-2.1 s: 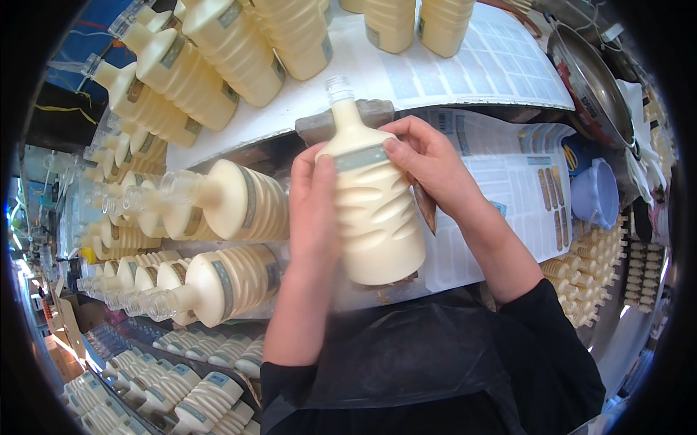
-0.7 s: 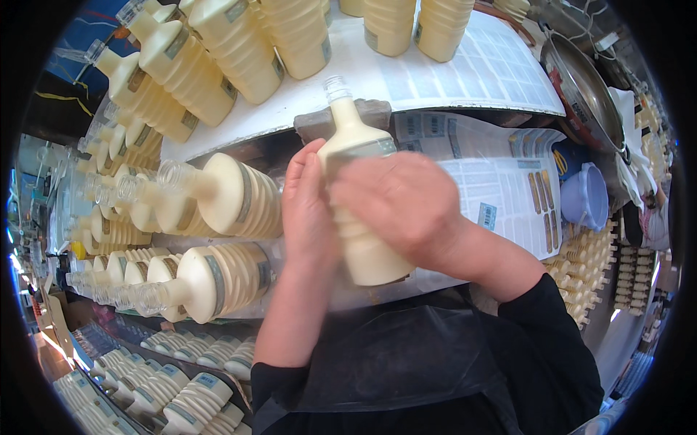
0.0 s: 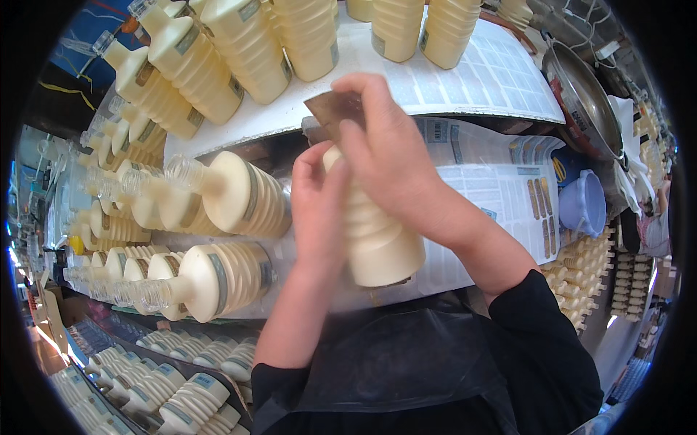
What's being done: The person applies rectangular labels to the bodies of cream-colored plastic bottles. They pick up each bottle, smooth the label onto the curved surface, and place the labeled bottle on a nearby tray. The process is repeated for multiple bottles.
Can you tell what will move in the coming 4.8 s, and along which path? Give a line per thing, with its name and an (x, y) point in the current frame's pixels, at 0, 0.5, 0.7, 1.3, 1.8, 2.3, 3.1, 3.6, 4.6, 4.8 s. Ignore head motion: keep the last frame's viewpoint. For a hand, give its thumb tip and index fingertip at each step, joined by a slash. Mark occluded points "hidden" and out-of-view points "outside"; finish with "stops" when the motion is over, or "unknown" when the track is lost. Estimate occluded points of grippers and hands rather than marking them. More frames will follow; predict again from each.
cream ribbed bottle: (370, 207) (369, 194) (369, 195) (366, 195) (374, 207) (359, 200) (353, 196) (363, 192) stops
brown flat scraper: (334, 113) (397, 107) (374, 119) (377, 112) (314, 114) (407, 125) hidden hidden hidden (423, 296)
blue barcode label: (488, 215) (488, 215) (488, 215) (488, 215) (488, 215) (488, 215) (488, 241) (492, 274) (385, 258) (380, 255)
left hand: (340, 158)/(331, 143) (381, 219)/(339, 163) (384, 226)/(328, 167) (384, 223)/(322, 177) (390, 219)/(321, 168) (364, 222)/(303, 169) (343, 237)/(305, 201) (352, 257)/(327, 227) (354, 236)/(327, 214) (356, 250)/(328, 219)
right hand: (355, 116)/(353, 81) (404, 111)/(407, 81) (388, 121)/(390, 86) (387, 113)/(389, 83) (326, 122)/(329, 106) (421, 133)/(420, 109) (479, 266)/(483, 243) (489, 279)/(490, 273) (402, 289)/(404, 281) (404, 253)/(415, 227)

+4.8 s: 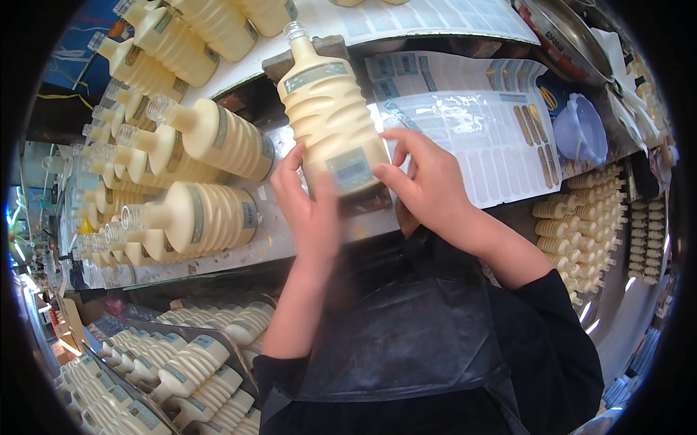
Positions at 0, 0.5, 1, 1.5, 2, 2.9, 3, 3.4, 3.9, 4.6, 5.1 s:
brown flat scraper: (406, 217) (403, 209) (403, 209) (402, 209) (404, 208) (405, 209) (405, 209) (406, 208) (377, 143) (370, 161) (375, 155)
right hand: (379, 171)/(387, 145) (364, 164)/(380, 131) (362, 167)/(381, 132) (361, 167)/(381, 130) (364, 165)/(380, 130) (364, 166)/(381, 132) (364, 166)/(381, 132) (367, 165)/(381, 131) (380, 145)/(375, 121) (385, 164)/(383, 136) (359, 219)/(345, 208)

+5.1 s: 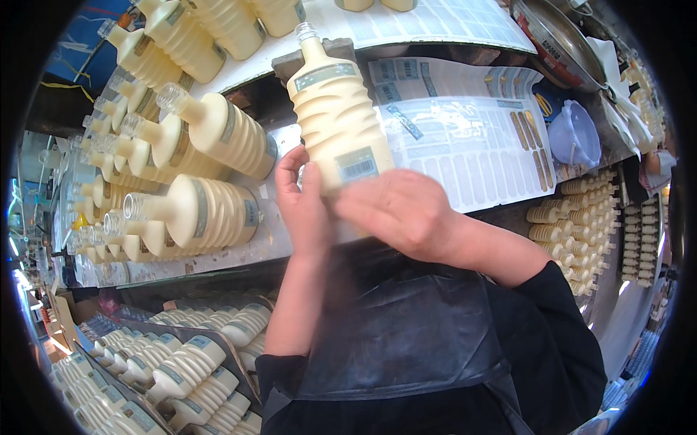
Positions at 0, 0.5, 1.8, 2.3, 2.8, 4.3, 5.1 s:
brown flat scraper: (379, 155) (384, 148) (463, 196) (497, 175) (506, 207) (409, 139) (385, 121)
long gold label: (519, 132) (519, 132) (519, 132) (513, 125) (512, 146) (334, 81) (322, 71)
left hand: (310, 165)/(304, 147) (342, 180)/(310, 158) (332, 181)/(297, 150) (333, 185)/(333, 149) (340, 186)/(327, 147) (307, 88)/(310, 94) (301, 89)/(290, 94)
right hand: (364, 216)/(351, 203) (382, 153)/(388, 131) (455, 153)/(451, 156) (507, 143)/(509, 136) (515, 180)/(512, 161) (367, 88)/(365, 100) (349, 71)/(357, 80)

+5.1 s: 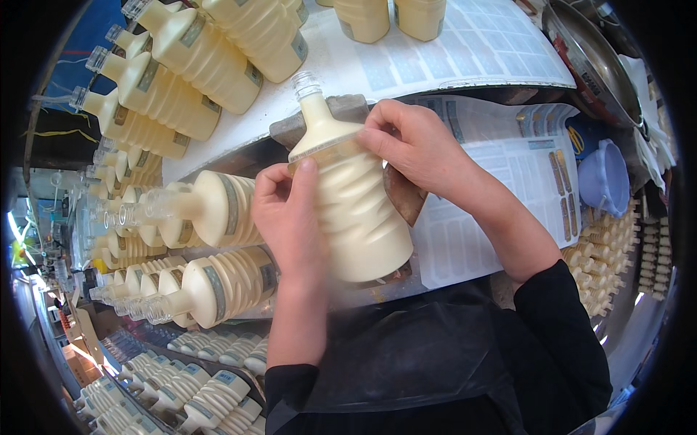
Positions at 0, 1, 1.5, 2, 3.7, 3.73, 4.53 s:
long gold label: (328, 153) (337, 149) (336, 148) (337, 148) (321, 159) (320, 159) (313, 164)
left hand: (307, 163)/(295, 167) (322, 152)/(299, 142) (321, 152)/(300, 143) (322, 152)/(300, 143) (297, 153)/(309, 142) (296, 153)/(309, 142) (291, 157)/(306, 147)
right hand: (362, 134)/(373, 140) (355, 146)/(357, 136) (361, 136)/(356, 133) (360, 139)/(355, 134) (359, 136)/(354, 133) (359, 136)/(355, 133) (366, 137)/(364, 131)

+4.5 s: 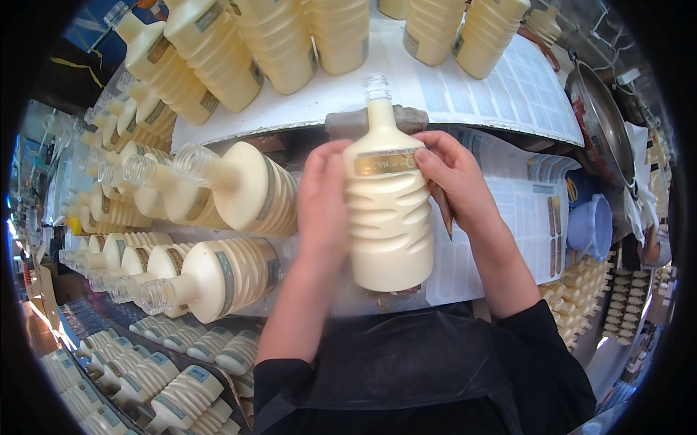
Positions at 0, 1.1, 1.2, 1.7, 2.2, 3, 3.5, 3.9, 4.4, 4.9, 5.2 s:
brown flat scraper: (442, 208) (423, 154) (426, 144) (403, 153) (360, 167) (397, 119) (382, 112) (421, 119) (423, 118) (427, 116) (415, 115)
left hand: (334, 151)/(348, 145) (344, 140)/(351, 140) (347, 143)/(354, 141) (335, 144)/(351, 141) (322, 157)/(348, 146) (349, 165)/(347, 147) (295, 160)/(344, 146) (347, 155)/(347, 146) (350, 148)/(346, 143) (333, 154)/(342, 141) (333, 153)/(349, 141)
right hand: (415, 151)/(408, 144) (438, 143)/(434, 121) (434, 146)/(436, 117) (421, 175)/(415, 156) (374, 226)/(349, 198) (405, 141)/(406, 126) (382, 139)/(379, 111) (426, 118)/(433, 85) (429, 123)/(438, 92) (435, 118)/(444, 91) (427, 118)/(430, 84)

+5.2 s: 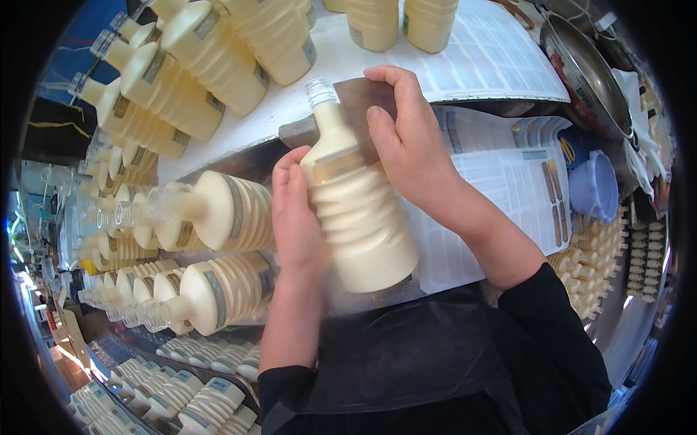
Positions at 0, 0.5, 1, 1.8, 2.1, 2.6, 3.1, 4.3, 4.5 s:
cream ribbed bottle: (355, 201) (359, 213) (356, 200) (360, 201) (348, 185) (355, 201) (355, 197) (350, 199) (349, 200)
brown flat scraper: (362, 109) (282, 115) (377, 110) hidden hidden (468, 229) hidden (507, 194) (502, 207)
long gold label: (340, 164) (343, 164) (347, 163) (340, 163) (333, 156) (338, 157) (336, 153) (329, 155) (325, 157)
narrow blue label strip: hidden hidden hidden hidden (429, 186) (429, 186) (468, 216) (463, 233) (463, 233)
left hand: (292, 164)/(308, 148) (288, 162)/(313, 145) (309, 161)/(315, 148) (366, 209)/(305, 163) (363, 211)/(315, 171) (369, 228)/(298, 183) (364, 231)/(297, 191) (347, 247)/(301, 210) (345, 249)/(299, 212)
right hand: (373, 109)/(371, 73) (292, 143)/(291, 103) (386, 115)/(386, 80) (384, 164)/(379, 142) (299, 232)/(289, 216) (460, 187)/(450, 181) (473, 263)/(464, 233) (516, 162)/(515, 145) (509, 181)/(503, 158)

